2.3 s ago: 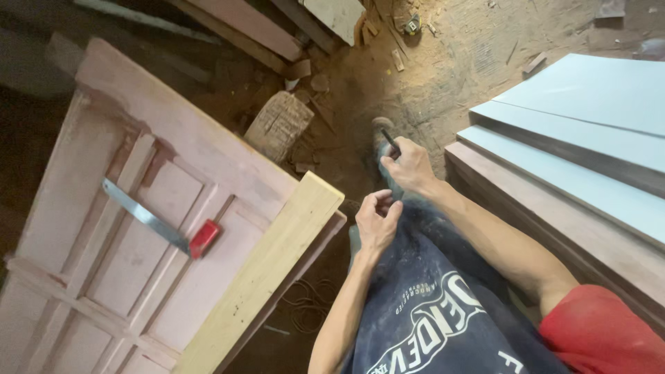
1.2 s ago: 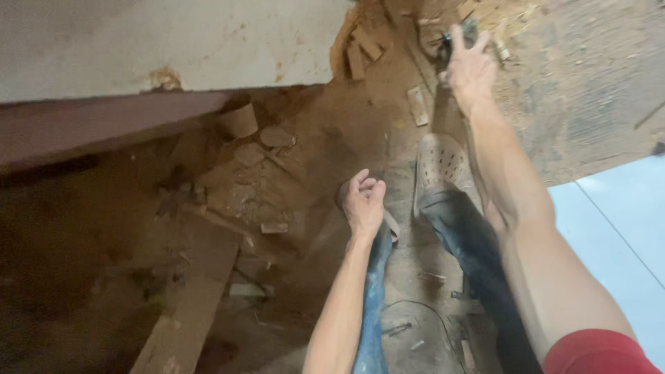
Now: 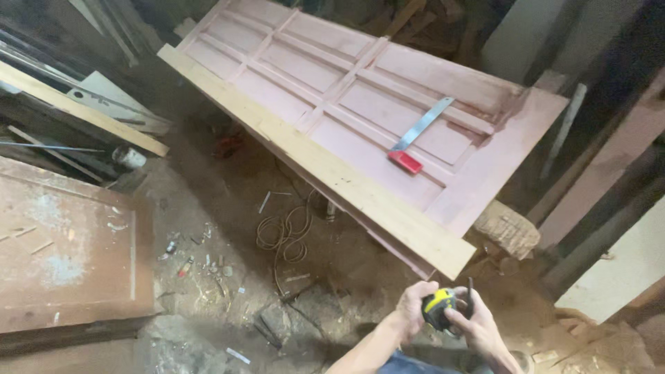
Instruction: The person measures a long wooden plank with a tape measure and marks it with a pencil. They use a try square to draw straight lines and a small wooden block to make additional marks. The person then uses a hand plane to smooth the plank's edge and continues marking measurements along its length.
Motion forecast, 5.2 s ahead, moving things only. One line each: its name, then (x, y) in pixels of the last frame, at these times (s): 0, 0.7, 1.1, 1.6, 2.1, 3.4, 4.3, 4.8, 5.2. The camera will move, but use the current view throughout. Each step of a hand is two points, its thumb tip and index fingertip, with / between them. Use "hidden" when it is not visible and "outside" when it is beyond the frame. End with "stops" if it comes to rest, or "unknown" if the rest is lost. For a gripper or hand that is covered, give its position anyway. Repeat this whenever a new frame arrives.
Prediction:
black and yellow tape measure: (444, 309) (276, 243) (247, 173) (261, 149) (241, 137) (241, 128) (282, 142) stops
black pencil: (470, 293) (300, 216) (302, 135) (306, 139) (288, 139) hidden (352, 177) (353, 175) (357, 179)
left hand: (433, 284)/(445, 291) (287, 246)/(295, 244) (269, 180)/(275, 184) (280, 140)/(280, 149) (252, 127)/(256, 134) (260, 133)/(263, 138) (308, 148)/(306, 147) stops
right hand: (448, 311)/(451, 294) (287, 234)/(295, 229) (285, 140)/(292, 141) (296, 137)/(297, 143) (285, 135)/(286, 138) (314, 166)/(313, 167) (346, 174)/(345, 179) (346, 172)/(344, 177) (350, 176)/(350, 182)

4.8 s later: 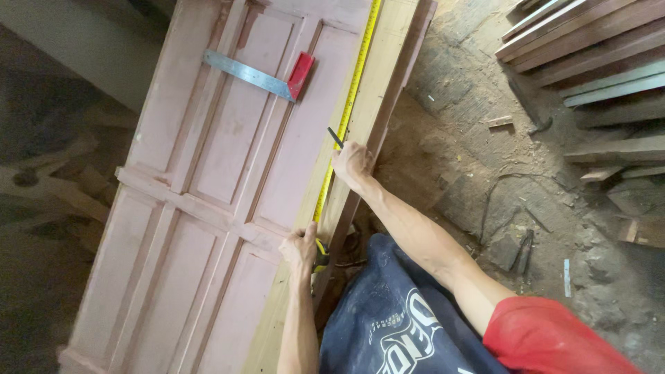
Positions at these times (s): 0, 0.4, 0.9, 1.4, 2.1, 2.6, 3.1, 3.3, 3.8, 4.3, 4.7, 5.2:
black and yellow tape measure: (317, 256) (317, 257) (290, 338) (288, 338) (274, 351) (276, 347) (277, 344) (277, 344) (296, 358) (310, 316) (303, 270) (291, 285)
black pencil: (338, 140) (339, 137) (355, 111) (322, 183) (270, 297) (268, 305) (269, 302) (267, 303) (264, 289) (307, 220) (279, 96) (264, 111)
red-handled steel try square: (262, 80) (262, 80) (262, 80) (262, 80) (262, 80) (262, 80) (262, 80) (262, 80) (262, 80) (262, 80) (262, 80) (239, 134)
left hand: (312, 223)/(308, 232) (313, 224)/(309, 231) (273, 324)/(273, 329) (272, 331)/(271, 341) (270, 332)/(269, 342) (271, 330)/(270, 339) (271, 332)/(272, 336) (270, 333)/(271, 336) (280, 335)/(286, 344) (290, 290)/(291, 286) (273, 254)/(282, 255) (256, 286)/(267, 286)
right hand: (336, 150)/(341, 156) (339, 147)/(345, 148) (355, 130)/(356, 132) (354, 121)/(354, 125) (265, 312)/(270, 306) (269, 324)/(266, 320) (268, 321)/(268, 317) (267, 322)/(268, 318) (256, 306)/(257, 302) (294, 230)/(294, 233) (285, 113)/(290, 93) (282, 134)/(289, 120)

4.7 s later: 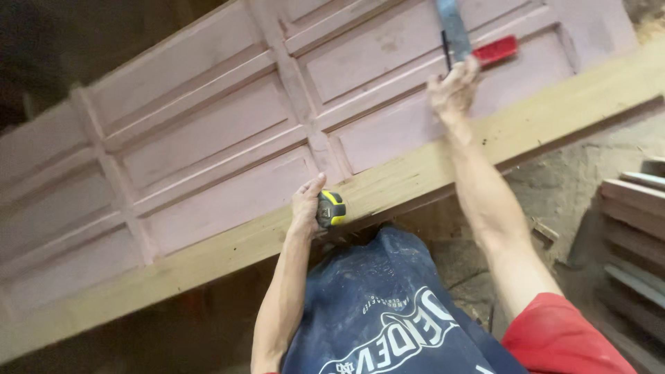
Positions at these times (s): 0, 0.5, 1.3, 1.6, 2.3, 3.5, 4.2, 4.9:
black and yellow tape measure: (330, 209) (304, 210) (211, 185) stops
black pencil: (447, 54) (424, 55) (287, 236) (284, 254) (313, 269) (263, 240) (264, 218) (289, 206)
red-handled steel try square: (456, 33) (392, 63) (184, 252) (177, 278) (201, 264) (200, 257) (121, 264) (125, 302)
left hand: (322, 177)/(324, 182) (282, 185)/(287, 192) (238, 242)/(243, 224) (233, 261)/(243, 242) (244, 216)/(250, 201) (248, 215)/(253, 204) (194, 226)/(196, 216) (182, 283)/(178, 276)
right hand: (434, 74)/(457, 60) (415, 88)/(432, 82) (268, 230)/(268, 247) (268, 245)/(263, 255) (311, 260)/(303, 276) (256, 235)/(259, 232) (252, 226)/(271, 220) (278, 206)/(280, 211)

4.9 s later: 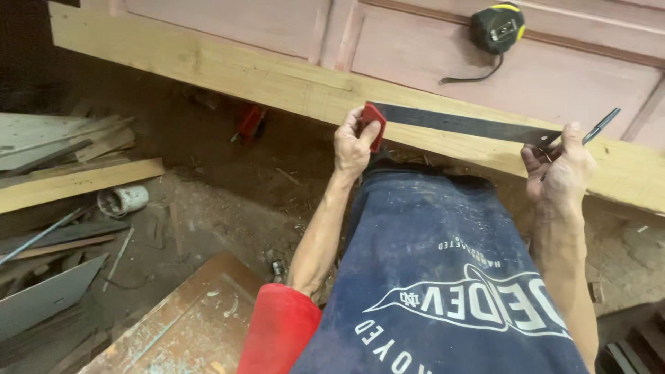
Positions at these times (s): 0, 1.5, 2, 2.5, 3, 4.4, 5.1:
black pencil: (594, 132) (540, 139) (539, 143) (540, 141) (560, 140) (477, 93) (477, 93)
red-handled steel try square: (442, 122) (421, 123) (425, 111) (432, 108) (432, 108) (420, 107) (420, 106)
left hand: (376, 121)/(374, 109) (382, 109)/(363, 88) (380, 94)/(369, 88) (394, 92)/(376, 83) stops
right hand: (579, 122)/(557, 126) (511, 138)/(516, 137) (510, 143)/(516, 137) (512, 135)/(518, 136) (537, 135)/(525, 136) (445, 95)/(446, 91) (445, 94)/(446, 90)

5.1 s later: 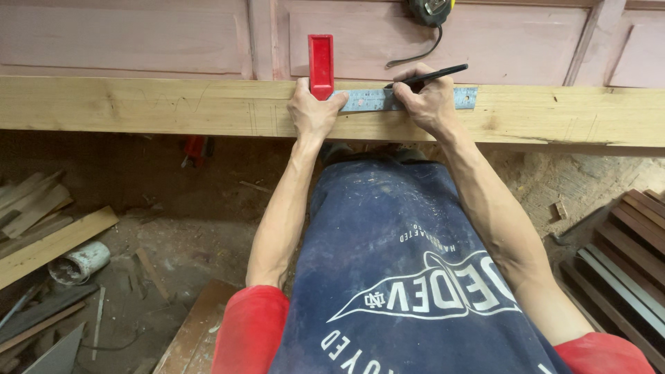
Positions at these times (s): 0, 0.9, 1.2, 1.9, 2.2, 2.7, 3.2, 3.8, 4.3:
black pencil: (427, 76) (395, 137) (405, 144) (439, 174) (423, 180) (413, 158) (397, 115) (504, 98) (509, 172)
red-handled steel try square: (374, 100) (356, 98) (382, 71) (365, 119) (371, 119) (369, 118) (369, 119) outside (589, 161)
left hand: (345, 95)/(323, 85) (329, 74)/(317, 69) outside/(322, 29) (352, 78)/(351, 68) (359, 73)/(354, 65) (354, 74)/(350, 66) (356, 76)/(349, 68) outside (386, 146)/(435, 90)
right hand: (396, 84)/(396, 79) (373, 136)/(388, 110) (398, 112)/(407, 107) (440, 141)/(430, 137) (417, 155)/(413, 144) (401, 143)/(400, 135) (392, 104)/(396, 99) (485, 82)/(456, 86) (493, 161)/(511, 169)

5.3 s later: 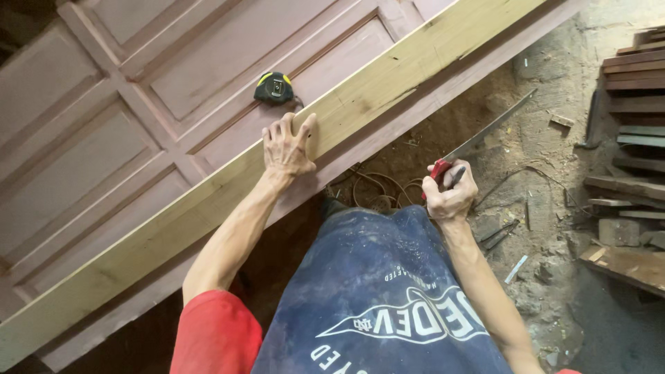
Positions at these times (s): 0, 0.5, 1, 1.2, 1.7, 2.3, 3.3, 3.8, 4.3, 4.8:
black pencil: (456, 178) (442, 177) (432, 152) (401, 155) (372, 158) (411, 162) (388, 140) (396, 142) (422, 170) (322, 192)
red-handled steel try square: (478, 136) (471, 112) (376, 103) (346, 105) (332, 109) (335, 110) (340, 113) (345, 117) (372, 134) (259, 153)
long pale wooden plank: (338, 114) (343, 116) (355, 131) (351, 136) (353, 130) (357, 125) (361, 129) (369, 123) (359, 132) (328, 151)
left hand: (306, 166)/(312, 115) (304, 163)/(317, 120) (318, 164)/(318, 142) (325, 166)/(321, 140) (331, 186)/(343, 146) (333, 185)/(351, 147) (335, 184)/(356, 147) (338, 187)/(349, 146) (287, 195)/(261, 160) (276, 228)/(282, 186)
right hand: (430, 174)/(443, 178) (419, 169)/(427, 156) (397, 161)/(407, 162) (374, 161)/(388, 170) (344, 159)/(358, 174) (411, 154)/(399, 160) (376, 135)/(375, 130) (368, 151)/(385, 153) (393, 175)/(409, 175) (293, 201)/(309, 208)

